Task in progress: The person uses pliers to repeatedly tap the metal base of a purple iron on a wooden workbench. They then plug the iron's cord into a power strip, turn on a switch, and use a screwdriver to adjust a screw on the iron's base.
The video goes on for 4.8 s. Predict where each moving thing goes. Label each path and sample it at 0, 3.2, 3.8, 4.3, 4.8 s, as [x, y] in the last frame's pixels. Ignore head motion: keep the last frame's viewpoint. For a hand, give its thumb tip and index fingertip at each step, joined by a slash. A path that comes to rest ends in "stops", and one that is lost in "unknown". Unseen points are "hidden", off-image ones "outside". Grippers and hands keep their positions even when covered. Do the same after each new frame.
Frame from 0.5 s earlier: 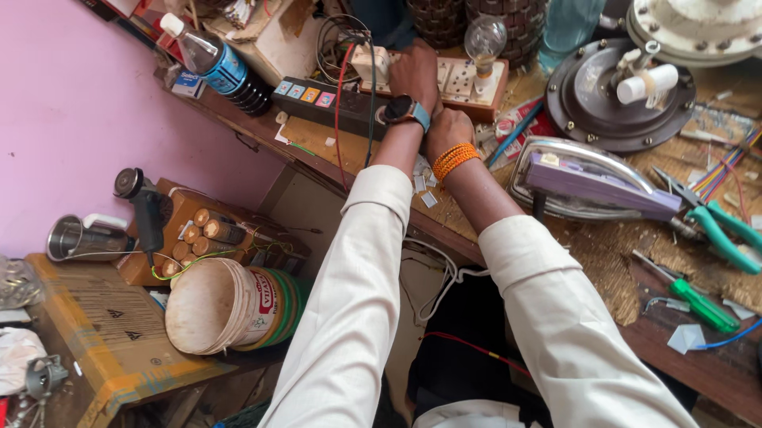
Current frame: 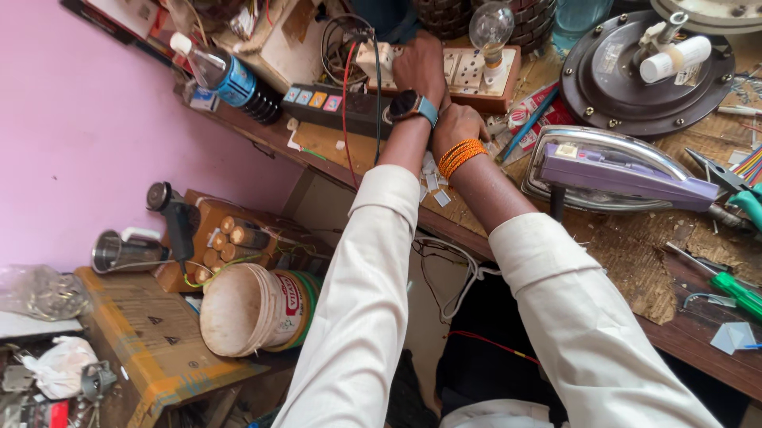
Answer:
purple clothes iron: [617, 175] [617, 175] [617, 175] [619, 165] [549, 183]
white power cord with plug: [467, 273] [429, 309] stops

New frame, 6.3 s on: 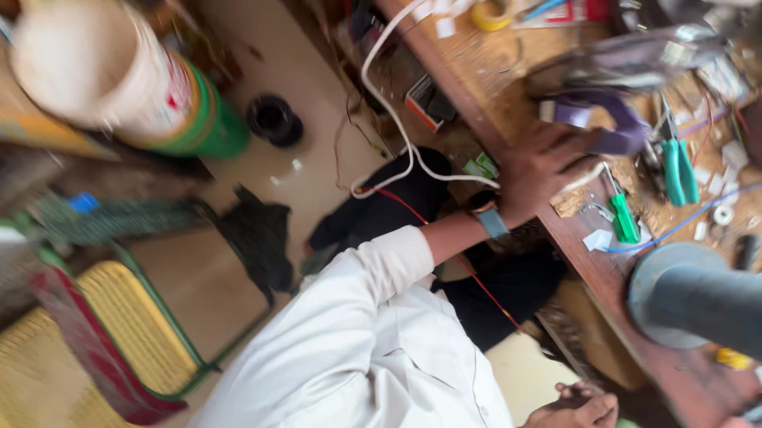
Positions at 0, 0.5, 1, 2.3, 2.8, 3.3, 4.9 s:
purple clothes iron: [619, 89] [582, 108] [582, 108] [534, 100] [532, 95] [522, 95] [537, 103]
green-handled screwdriver: [623, 212] [623, 212] [623, 212] [590, 219] [595, 217] [600, 216] [646, 211]
left hand: [590, 159]/[593, 131] [445, 236]/[451, 231] [414, 231]/[418, 229] [500, 144]/[499, 106] [476, 123]/[469, 82] [467, 124]/[469, 89] [508, 147]/[505, 120]
right hand: [614, 400]/[587, 393] [563, 377]/[547, 378] [576, 326]/[567, 327] [571, 255]/[591, 242] unknown

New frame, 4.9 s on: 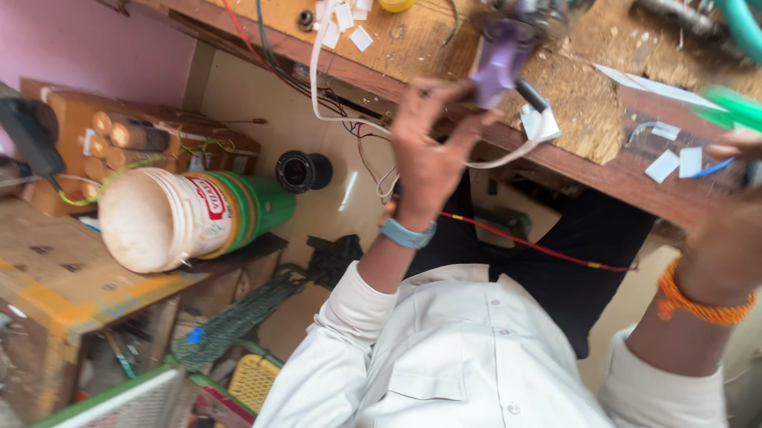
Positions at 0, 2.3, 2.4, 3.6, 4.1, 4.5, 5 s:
purple clothes iron: [512, 36] hidden [502, 36] [492, 40] stops
green-handled screwdriver: [720, 107] hidden hidden hidden [737, 304] [627, 293] [616, 266]
left hand: [497, 114]/[478, 87] [463, 220]/[468, 224] [452, 222]/[459, 225] unknown

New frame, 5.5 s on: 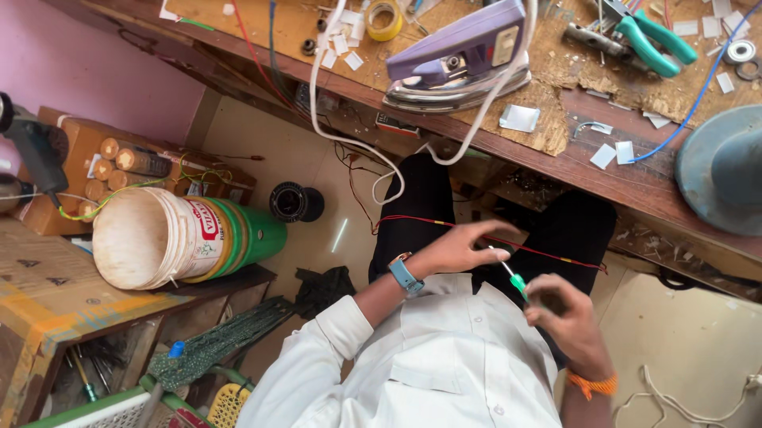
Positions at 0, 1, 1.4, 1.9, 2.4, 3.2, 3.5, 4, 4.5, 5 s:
purple clothes iron: [458, 62] [467, 54] [465, 62] [448, 72] [445, 68] [447, 68] [446, 65] [445, 67] [438, 69] [439, 69]
green-handled screwdriver: [517, 282] [482, 111] [495, 124] [478, 110] [449, 101] [439, 127] [441, 131] [438, 128] [432, 129] [439, 131]
white power cord with plug: [363, 146] [363, 146] [363, 146] [378, 85] [391, 114] [405, 137] stops
left hand: [505, 254]/[515, 238] [452, 68]/[458, 7] [485, 73]/outside [367, 25]/[373, 13] [375, 61]/[394, 33] [375, 102]/[388, 64] [371, 104]/[385, 67] [369, 104]/[383, 70] [365, 104]/[378, 69] [364, 107]/[375, 72]
right hand: [526, 301]/[525, 288] [497, 115]/[487, 102] [517, 123]/[501, 104] [478, 114]/[480, 104] [453, 105]/[450, 99] [447, 107]/[438, 113] [450, 107]/[442, 117] [444, 103]/[437, 111] [441, 106]/[433, 114] [447, 103]/[441, 114]

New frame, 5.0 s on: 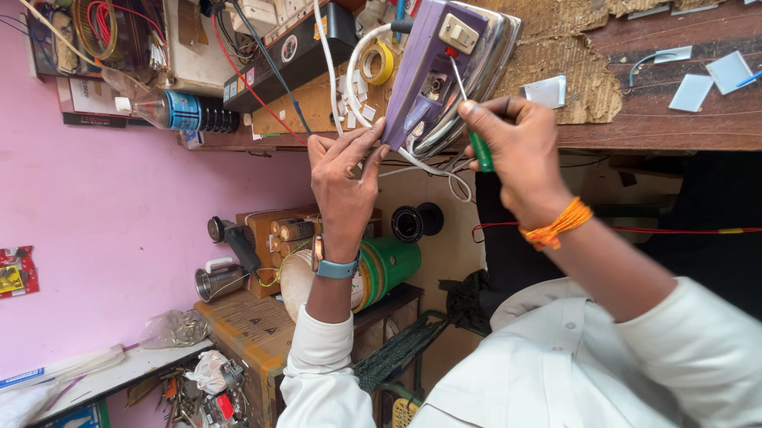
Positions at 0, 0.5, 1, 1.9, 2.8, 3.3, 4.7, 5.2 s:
purple clothes iron: [450, 74] [443, 76] [441, 68] [449, 69] [443, 88] [443, 88] [443, 88] [453, 76]
green-handled screwdriver: [475, 136] [479, 105] [465, 99] outside hidden hidden outside hidden
white power cord with plug: [423, 166] [423, 166] [423, 166] [423, 166] [423, 166] [423, 166] [423, 166] [475, 139]
left hand: [388, 150]/[381, 118] [414, 111]/[387, 79] [414, 100]/[397, 73] [411, 125]/[394, 71] [447, 121]/[446, 69] [513, 92]/[522, 22] [307, 70]/[317, 64] [488, 148]/[485, 142]
right hand: [468, 105]/[472, 116] [471, 87]/[480, 100] [453, 83]/[441, 95] [719, 18]/[700, 21] outside outside/[757, 51] outside [447, 84]/[426, 58]

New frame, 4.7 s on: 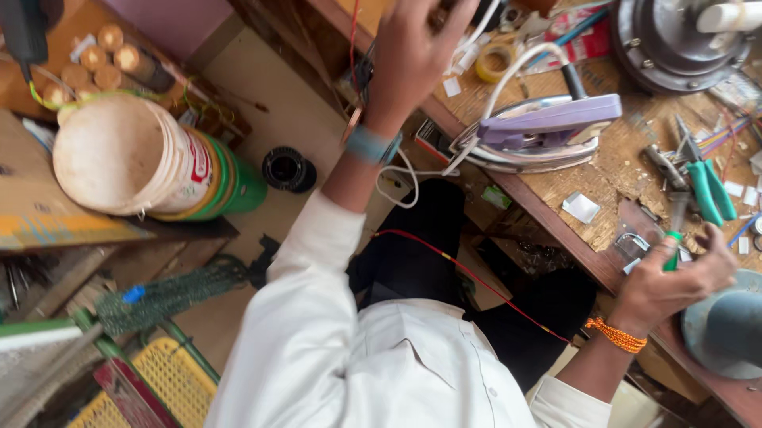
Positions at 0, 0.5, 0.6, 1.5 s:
purple clothes iron: [542, 131] [524, 139] [526, 136] [652, 131]
white power cord with plug: [446, 169] [449, 173] [403, 135] [403, 162]
left hand: [469, 12]/[467, 12] [452, 187]/[446, 178] [408, 141]/[411, 137] [565, 179]/[577, 122]
right hand: [681, 253]/[710, 231] [516, 140]/[526, 110] [531, 139]/[546, 119] [693, 151]/[707, 131]

